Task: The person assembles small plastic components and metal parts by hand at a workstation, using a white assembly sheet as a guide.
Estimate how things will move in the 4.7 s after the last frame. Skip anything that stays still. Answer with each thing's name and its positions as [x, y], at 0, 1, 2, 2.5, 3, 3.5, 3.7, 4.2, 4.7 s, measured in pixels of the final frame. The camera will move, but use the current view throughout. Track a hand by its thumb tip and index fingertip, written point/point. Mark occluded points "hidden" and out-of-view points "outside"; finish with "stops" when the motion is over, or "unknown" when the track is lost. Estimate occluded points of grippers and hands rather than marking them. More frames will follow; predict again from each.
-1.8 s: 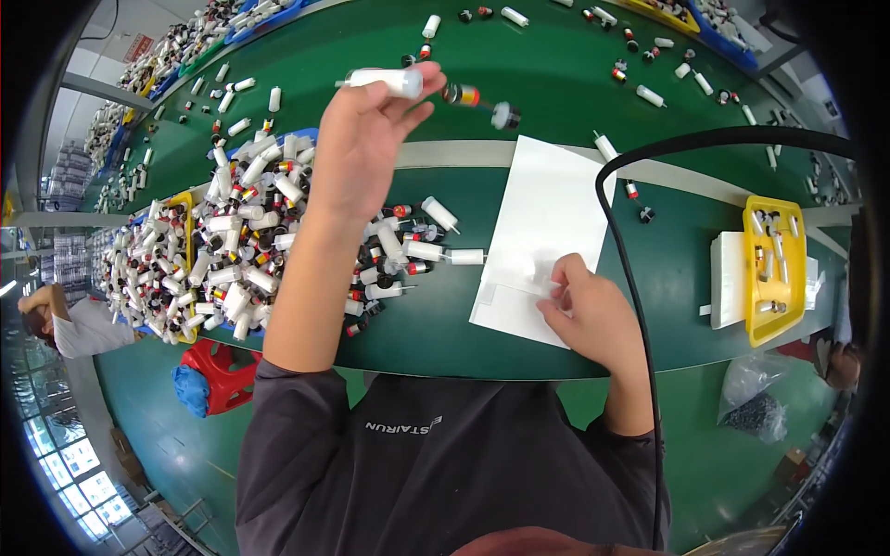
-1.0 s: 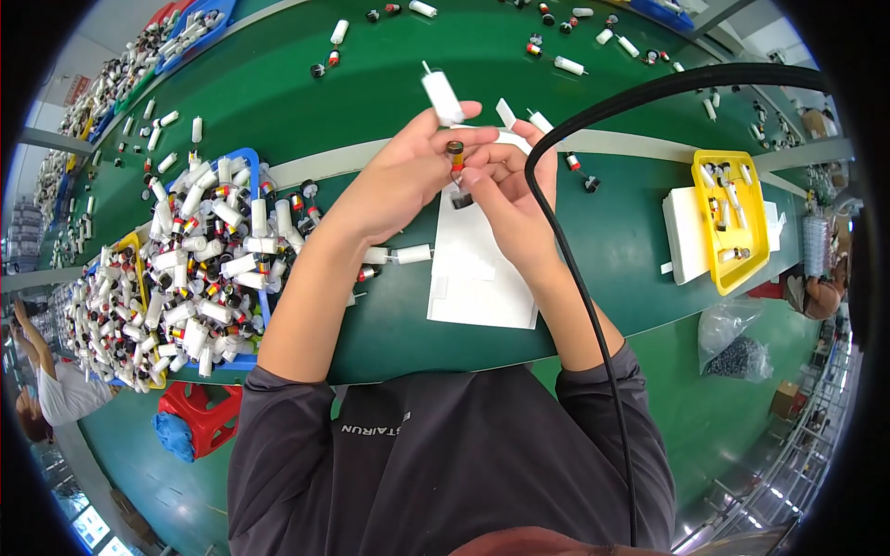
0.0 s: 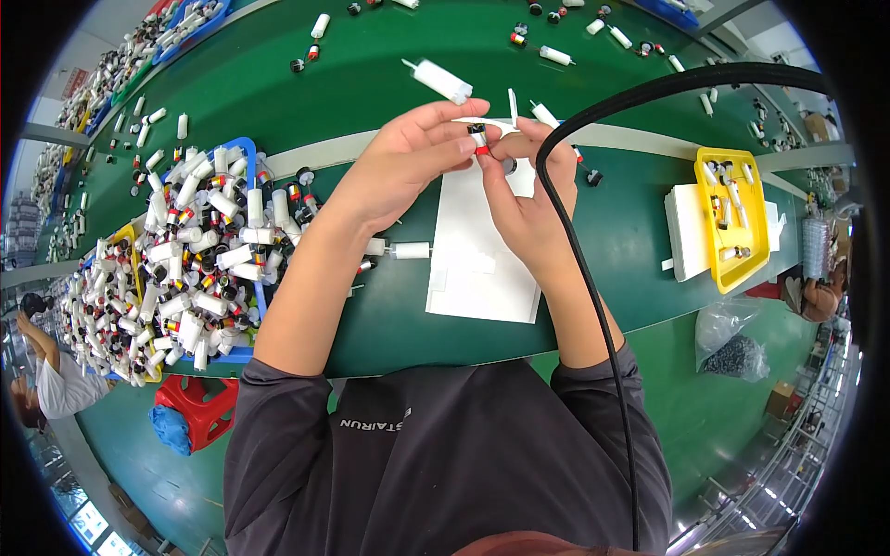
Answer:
white cylinder assembly with wired coil and black cap: [462, 100] [472, 121] [453, 95] [273, 84] stops
white cylinder assembly with wired coil and black cap: [316, 39] [316, 39] [316, 39] [279, 46] [289, 47] [333, 4] [415, 98] [474, 112] [461, 124]
white adhesive strip: [513, 107] [487, 146] hidden hidden hidden hidden hidden hidden hidden
white adhesive strip: hidden hidden hidden hidden hidden [514, 250] [504, 169] [531, 113] [510, 126]
left hand: [472, 140]/[487, 116] [473, 147]/[493, 112] [436, 86]/[434, 62] [280, 53]/[266, 54] [285, 48]/[279, 47] outside [381, 69]/[416, 63] [480, 141]/[483, 98] [475, 143]/[486, 100]
right hand: [489, 162]/[518, 119] [508, 140]/[498, 147] [540, 140]/[533, 131] [514, 280]/[513, 251] [511, 278]/[516, 263] [510, 261]/[530, 241] [491, 181]/[515, 164] [498, 170]/[533, 133] [492, 175]/[517, 145]

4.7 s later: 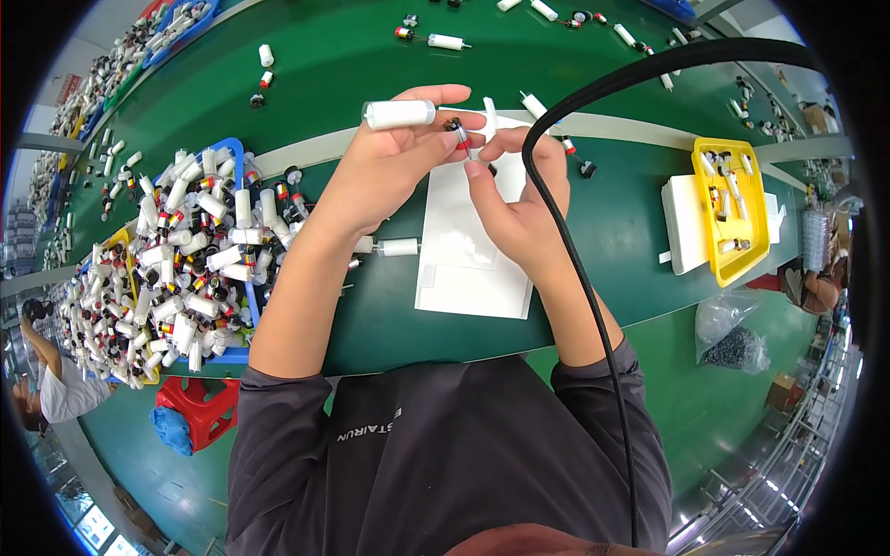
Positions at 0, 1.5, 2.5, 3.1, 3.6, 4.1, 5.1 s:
white cylinder assembly with wired coil and black cap: [431, 120] [456, 161] [238, 104] stops
white cylinder assembly with wired coil and black cap: [427, 38] [427, 38] [378, 47] [411, 107] [450, 112] [462, 118] [459, 128]
white adhesive strip: [489, 118] [473, 150] hidden hidden hidden hidden hidden
white adhesive strip: hidden hidden hidden [522, 259] [477, 102] [482, 104] [473, 159]
left hand: [454, 137]/[465, 92] [465, 159]/[486, 121] [380, 6]/[383, 7] [385, 69]/[439, 63] [408, 84]/[470, 77] [467, 136]/[479, 106] [466, 138]/[485, 122]
right hand: [473, 169]/[497, 138] [487, 137]/[481, 132] [511, 277]/[513, 256] [520, 272]/[532, 245] [464, 168]/[482, 128] [479, 175]/[488, 130] [487, 165]/[496, 155]

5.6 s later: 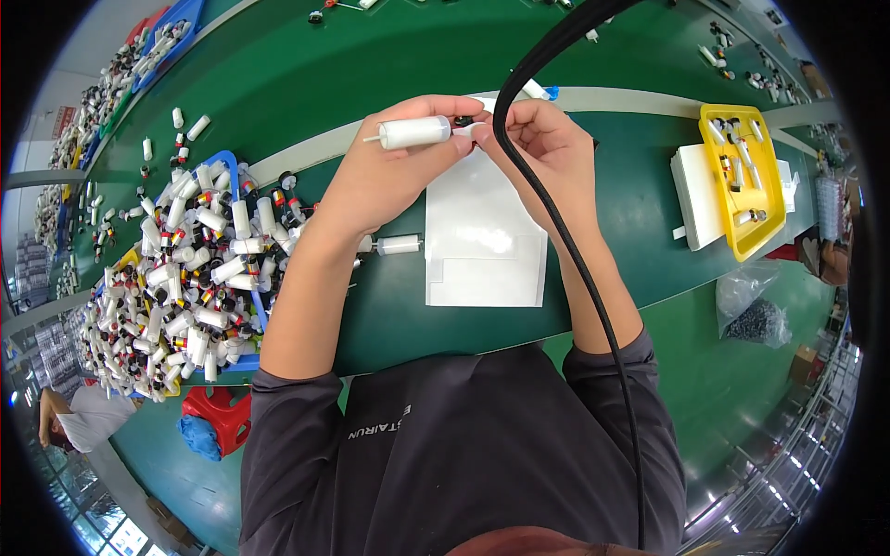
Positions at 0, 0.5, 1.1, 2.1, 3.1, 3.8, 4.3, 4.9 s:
white cylinder assembly with wired coil and black cap: [441, 131] [440, 137] hidden [202, 112] stops
white cylinder assembly with wired coil and black cap: hidden outside outside [340, 36] [416, 104] [449, 137] [423, 127] [214, 111]
white cylinder assembly with wired coil and black cap: hidden outside outside outside outside outside outside [328, 19]
white adhesive strip: hidden hidden hidden [469, 115] [473, 118] [470, 136] hidden hidden
left hand: [468, 145]/[475, 109] [456, 154]/[468, 112] [304, 12]/[288, 3] [335, 29]/[366, 15] [446, 116]/[460, 83] [465, 151]/[483, 121] [403, 108]/[410, 82] [333, 16]/[308, 22]
right hand: [480, 131]/[486, 123] [497, 129]/[496, 118] [527, 254]/[525, 235] [469, 144]/[490, 127] [486, 131]/[494, 117] [484, 132]/[484, 127] [509, 135]/[508, 126] [536, 262]/[539, 238]

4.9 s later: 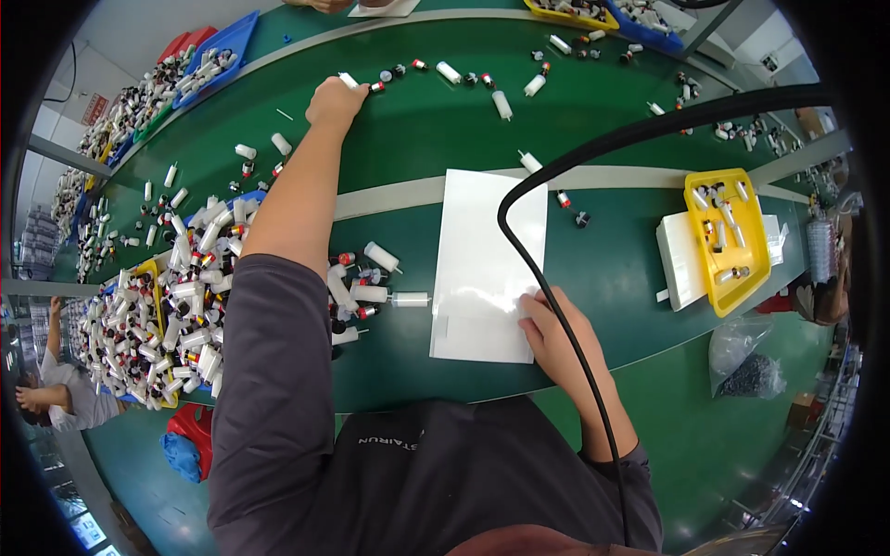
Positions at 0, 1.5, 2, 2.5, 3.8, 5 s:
white cylinder assembly with wired coil and black cap: [360, 86] [442, 165] [444, 173] [453, 198] hidden [257, 194]
white cylinder assembly with wired coil and black cap: [432, 67] [432, 67] [432, 67] [432, 67] [432, 67] [389, 149]
white adhesive strip: hidden [499, 165] [464, 197] [465, 202] hidden hidden
left hand: [363, 81]/[340, 83] [455, 190]/[453, 150] [454, 192]/[460, 159] [465, 208]/[474, 172] [338, 88]/[337, 64] [375, 147]/[413, 135]
right hand: [527, 324]/[531, 303] [487, 194]/[506, 172] [480, 195]/[479, 193] [475, 200]/[479, 195] [522, 327]/[523, 307] [468, 346]/[472, 332]

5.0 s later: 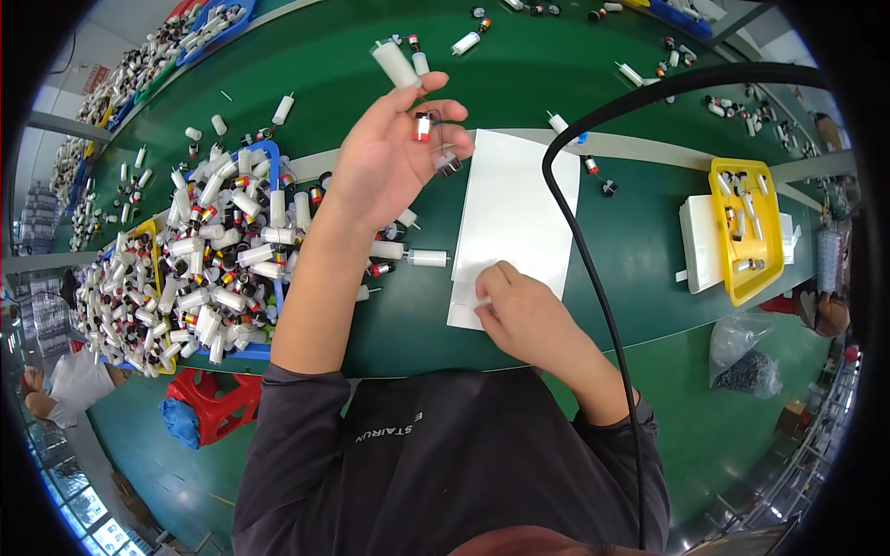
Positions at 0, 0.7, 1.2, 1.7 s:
white cylinder assembly with wired coil and black cap: [414, 96] [445, 103] [464, 129] [466, 143]
white adhesive strip: [481, 300] [534, 196] [517, 151] [518, 140]
left hand: [402, 89]/[444, 81] [457, 134]/[475, 82] [483, 156]/[489, 115] [476, 152]/[493, 132]
right hand: [484, 313]/[489, 298] [498, 221]/[544, 195] [497, 173]/[532, 155] [527, 155]/[533, 142]

